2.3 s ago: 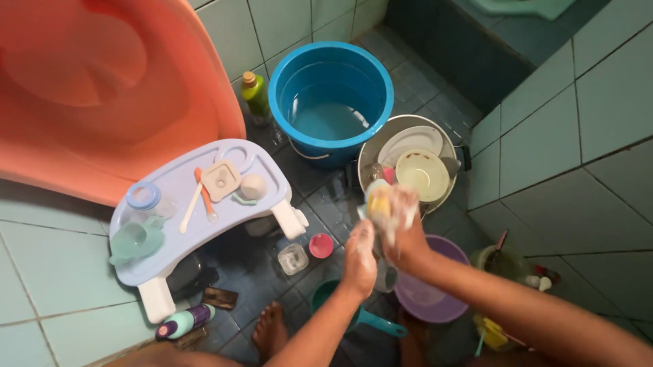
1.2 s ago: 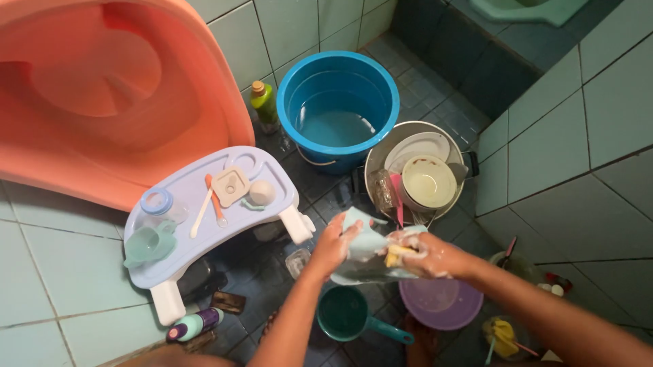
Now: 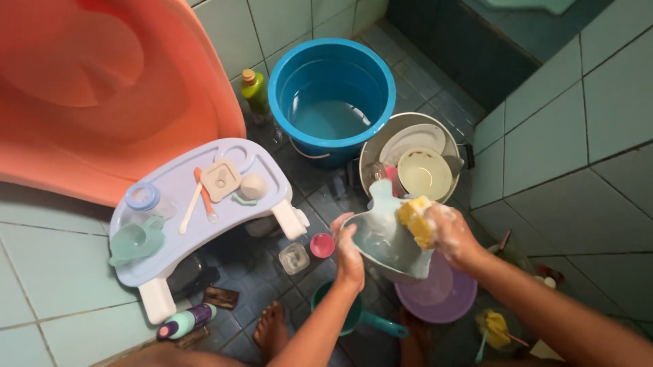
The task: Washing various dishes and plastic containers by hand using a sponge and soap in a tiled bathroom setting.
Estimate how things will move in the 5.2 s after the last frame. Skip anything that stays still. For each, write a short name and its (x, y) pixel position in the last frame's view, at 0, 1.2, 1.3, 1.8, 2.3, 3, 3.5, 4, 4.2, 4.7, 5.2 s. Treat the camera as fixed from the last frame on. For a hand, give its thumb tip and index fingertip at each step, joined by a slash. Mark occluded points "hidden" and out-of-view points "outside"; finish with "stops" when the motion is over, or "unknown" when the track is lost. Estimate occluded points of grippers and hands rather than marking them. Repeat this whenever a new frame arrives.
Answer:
pale blue silicone bib: (386, 236) (375, 235) (372, 232) (373, 226) (375, 214) (382, 232) (340, 269) (296, 275) (303, 269) (302, 270) (296, 279)
yellow sponge: (416, 220) (386, 259) (390, 265) (398, 265) (408, 260) (423, 220) (435, 250) (435, 264) (434, 262) (440, 269) (454, 279)
left hand: (349, 228)/(353, 216) (333, 202)/(347, 199) (327, 201)/(341, 197) (365, 214)/(344, 198) (350, 218)/(355, 213) (381, 238)/(349, 203) (326, 252)/(338, 258) (275, 261)/(291, 265) (278, 255)/(295, 260) (284, 260)/(259, 265) (270, 262)/(257, 268)
right hand: (428, 211)/(414, 212) (395, 281)/(377, 273) (395, 285)/(376, 269) (400, 285)/(395, 278) (410, 266)/(409, 252) (410, 218)/(419, 229) (423, 247)/(438, 253) (425, 271)/(437, 271) (426, 270)/(435, 265) (433, 278)/(440, 268) (447, 288)/(460, 269)

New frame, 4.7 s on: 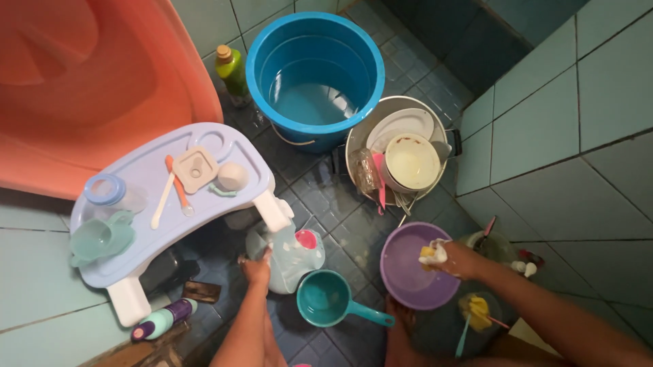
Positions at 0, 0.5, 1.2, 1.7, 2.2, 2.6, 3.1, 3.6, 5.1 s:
yellow sponge: (430, 255) (442, 264) (448, 259) (462, 263) (479, 269) (470, 219) (420, 239) (430, 178) (448, 177)
purple plastic basin: (420, 266) (420, 266) (416, 264) (414, 257) (441, 268) (433, 236) (453, 240) (475, 235) (453, 231)
left hand: (270, 247)/(244, 252) (255, 250)/(241, 255) (382, 271)/(373, 268) (408, 291)/(411, 288) (403, 263)/(394, 246) (381, 243)/(385, 244) (395, 240)/(393, 201) (405, 229)/(413, 212) (402, 260)/(383, 189)
right hand: (422, 265)/(429, 254) (435, 272)/(448, 253) (440, 271)/(448, 255) (454, 268)/(456, 259) (467, 249)/(467, 254) (482, 232)/(475, 215) (425, 246)/(415, 247) (428, 191)/(441, 174) (449, 190)/(439, 175)

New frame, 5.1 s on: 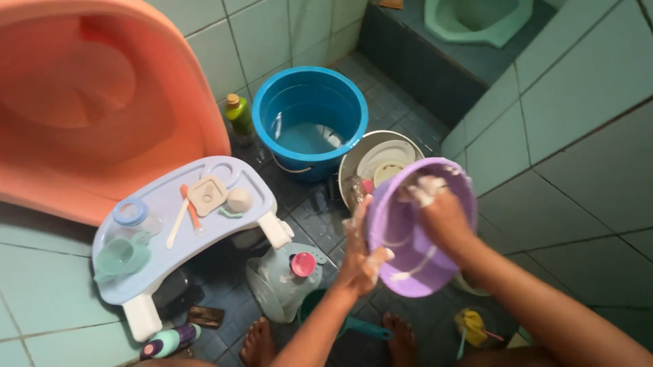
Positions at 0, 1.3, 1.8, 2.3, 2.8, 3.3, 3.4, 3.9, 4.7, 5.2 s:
yellow sponge: (418, 191) (416, 190) (400, 198) (405, 180) (383, 223) (398, 226) (410, 200) (418, 184) (381, 266) (371, 252)
purple plastic basin: (421, 227) (435, 230) (439, 220) (416, 236) (418, 230) (417, 248) (425, 239) (438, 235) (407, 238) (395, 211)
left hand: (384, 257)/(366, 201) (388, 254)/(374, 200) (393, 244)/(377, 194) (372, 233)/(381, 203) (371, 225)/(365, 188) (393, 243)/(375, 204) (397, 239)/(376, 198) (401, 240)/(384, 198) (363, 229)/(361, 196) (360, 229)/(350, 184)
right hand: (420, 201)/(411, 189) (423, 202)/(415, 187) (412, 201)/(402, 195) (417, 197)/(406, 184) (378, 242)/(369, 233) (379, 247)/(369, 230) (396, 210)/(400, 191) (402, 196)/(406, 180) (394, 272)/(390, 264) (373, 266)/(361, 256)

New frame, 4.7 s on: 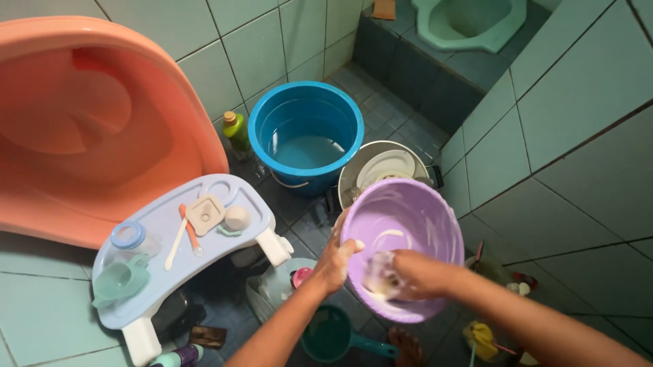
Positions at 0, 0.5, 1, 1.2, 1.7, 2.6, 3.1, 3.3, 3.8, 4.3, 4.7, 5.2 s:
yellow sponge: (380, 279) (367, 266) (399, 207) (382, 266) (376, 248) (432, 200) (419, 201) (408, 213) (417, 205) (418, 199) (415, 216) (398, 191)
purple plastic basin: (403, 250) (389, 223) (413, 241) (410, 236) (407, 244) (401, 242) (398, 253) (392, 251) (386, 242) (387, 253) (364, 222) (387, 248)
left hand: (357, 243)/(355, 208) (353, 244)/(342, 198) (367, 255)/(360, 200) (364, 252)/(360, 203) (371, 251)/(359, 209) (374, 239)/(368, 252) (368, 239)/(373, 250) (367, 239)/(373, 247) (339, 217)/(354, 213) (339, 220)/(353, 219) (308, 218)/(330, 207) (354, 238)/(364, 243)
right hand: (393, 285)/(389, 277) (369, 281)/(357, 270) (412, 221)/(401, 209) (397, 276)/(382, 268) (382, 256)/(368, 243) (441, 209)/(436, 199) (424, 206)/(416, 203) (417, 224)/(407, 210) (424, 220)/(420, 200) (433, 201)/(421, 193) (422, 233)/(417, 207) (405, 195)/(395, 185)

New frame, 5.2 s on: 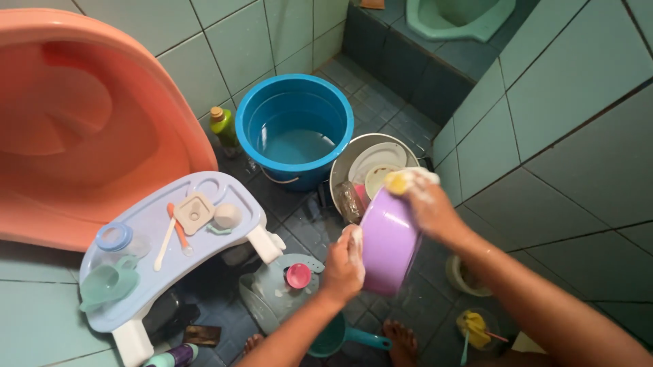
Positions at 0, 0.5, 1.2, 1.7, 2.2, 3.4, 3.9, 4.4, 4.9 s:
yellow sponge: (399, 182) (421, 189) (413, 180) (393, 234) (392, 218) (353, 212) (372, 214) (386, 209) (381, 207)
purple plastic basin: (388, 241) (358, 208) (400, 237) (373, 212) (378, 235) (333, 186) (344, 177) (344, 186) (339, 180)
left hand: (355, 231)/(364, 236) (293, 215)/(309, 205) (364, 240)/(371, 246) (316, 207)/(336, 201) (356, 221)/(362, 224) (347, 239)/(337, 237) (318, 241)/(324, 230) (304, 242)/(318, 221) (297, 230)/(304, 227)
right hand: (406, 187)/(396, 177) (425, 203)/(424, 193) (423, 181)/(416, 179) (391, 251)/(396, 223) (382, 228)/(380, 208) (367, 240)/(343, 226) (362, 244)/(368, 227) (379, 240)/(379, 221) (373, 226)/(375, 220)

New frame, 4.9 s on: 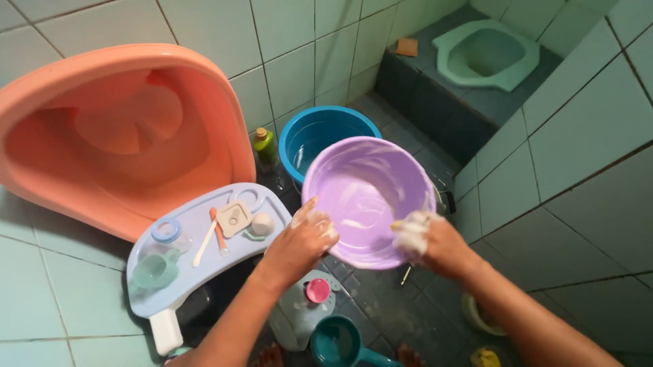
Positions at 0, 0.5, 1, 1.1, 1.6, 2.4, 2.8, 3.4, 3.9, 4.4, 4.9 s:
yellow sponge: (404, 230) (404, 216) (406, 218) (393, 236) (387, 238) (392, 232) (397, 222) (391, 236) (431, 194) (355, 249) (359, 255)
purple plastic basin: (368, 202) (366, 192) (368, 194) (366, 199) (360, 197) (356, 208) (354, 218) (356, 215) (350, 223) (381, 235) (385, 242)
left hand: (325, 244)/(333, 241) (334, 239)/(339, 235) (329, 242)/(338, 236) (344, 252)/(349, 249) (358, 252)/(361, 248) (330, 263)/(343, 254) (335, 279)/(346, 270) (344, 270)/(347, 267) (326, 285)/(332, 274) (338, 239)/(357, 244) (352, 254)/(361, 253)
right hand: (395, 247)/(398, 242) (405, 236)/(399, 227) (403, 238)/(400, 230) (381, 254)/(380, 242) (380, 255)/(379, 244) (391, 251)/(381, 246) (400, 248)/(391, 234) (397, 259)/(387, 250) (430, 218)/(418, 206) (358, 269)/(353, 253) (369, 267)/(366, 257)

